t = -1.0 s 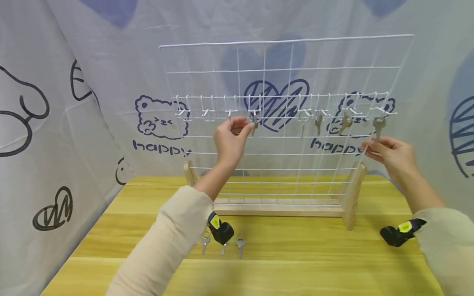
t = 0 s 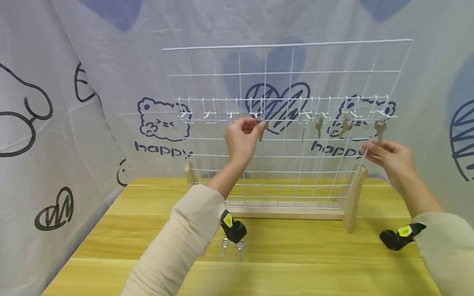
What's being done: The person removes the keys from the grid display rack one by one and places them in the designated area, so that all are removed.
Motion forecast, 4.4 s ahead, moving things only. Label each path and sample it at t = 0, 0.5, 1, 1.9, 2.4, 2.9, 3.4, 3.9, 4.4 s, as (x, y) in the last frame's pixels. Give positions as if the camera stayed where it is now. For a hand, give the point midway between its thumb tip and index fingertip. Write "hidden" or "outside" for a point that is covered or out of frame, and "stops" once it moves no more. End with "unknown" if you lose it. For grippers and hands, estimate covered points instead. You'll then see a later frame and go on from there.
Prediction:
silver key with ring: (261, 129) (256, 132) (257, 134) (258, 137) (255, 152) (257, 171) (258, 200) (259, 227) (259, 241)
left hand: (258, 124) (253, 122) (252, 124) (252, 129) (251, 146) (252, 164) (253, 191) (255, 216) (255, 230)

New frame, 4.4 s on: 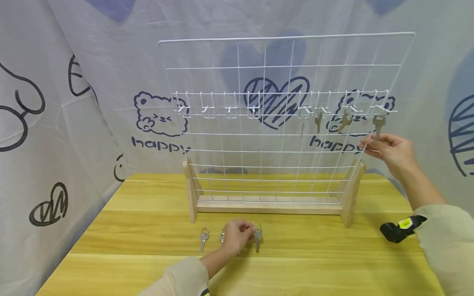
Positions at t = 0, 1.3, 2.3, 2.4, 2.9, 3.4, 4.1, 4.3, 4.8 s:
left hand: (253, 225) (250, 232) (247, 217) (245, 209) (233, 179) (191, 139) (184, 129) stops

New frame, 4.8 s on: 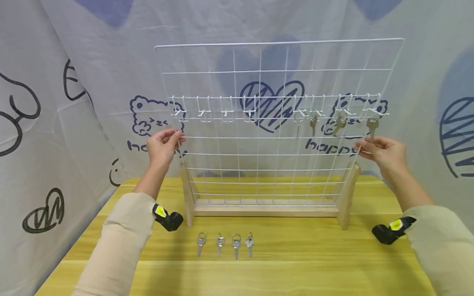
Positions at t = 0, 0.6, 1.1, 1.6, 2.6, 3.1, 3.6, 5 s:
right hand: (353, 142) (351, 141) (355, 141) (372, 131) (320, 136) (302, 127) (295, 123) (293, 125)

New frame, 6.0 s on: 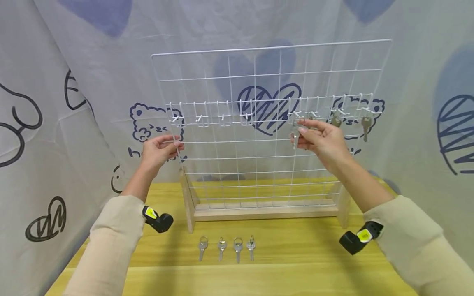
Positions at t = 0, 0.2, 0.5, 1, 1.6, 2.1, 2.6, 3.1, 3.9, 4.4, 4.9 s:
silver key with ring: (295, 136) (300, 134) (304, 133) (302, 148) (286, 202) (275, 234) (270, 245) (268, 247) stops
right hand: (293, 128) (298, 128) (301, 127) (299, 143) (282, 193) (274, 225) (268, 236) (266, 237) stops

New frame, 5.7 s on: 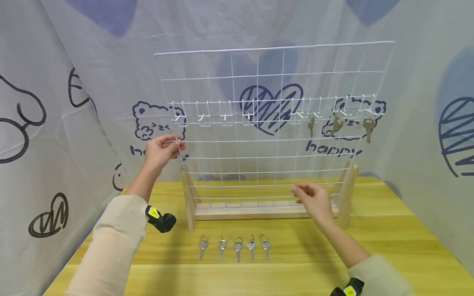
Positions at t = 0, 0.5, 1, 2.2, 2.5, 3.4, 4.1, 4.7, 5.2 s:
silver key with ring: (311, 126) (311, 126) (312, 124) (313, 125) (315, 126) (317, 130) (317, 136) (301, 175) (299, 199)
right hand: (288, 186) (308, 141) (308, 125) (309, 123) (311, 123) (317, 123) (317, 131) (298, 168) (296, 190)

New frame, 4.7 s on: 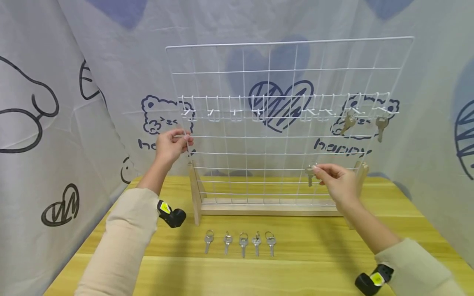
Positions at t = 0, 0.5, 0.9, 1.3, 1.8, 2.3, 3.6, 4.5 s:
silver key with ring: (310, 173) (307, 198) (301, 217) (292, 233) (286, 241) (286, 244) stops
right hand: (307, 166) (304, 188) (298, 207) (291, 221) (284, 230) (284, 234) (283, 233) (293, 211)

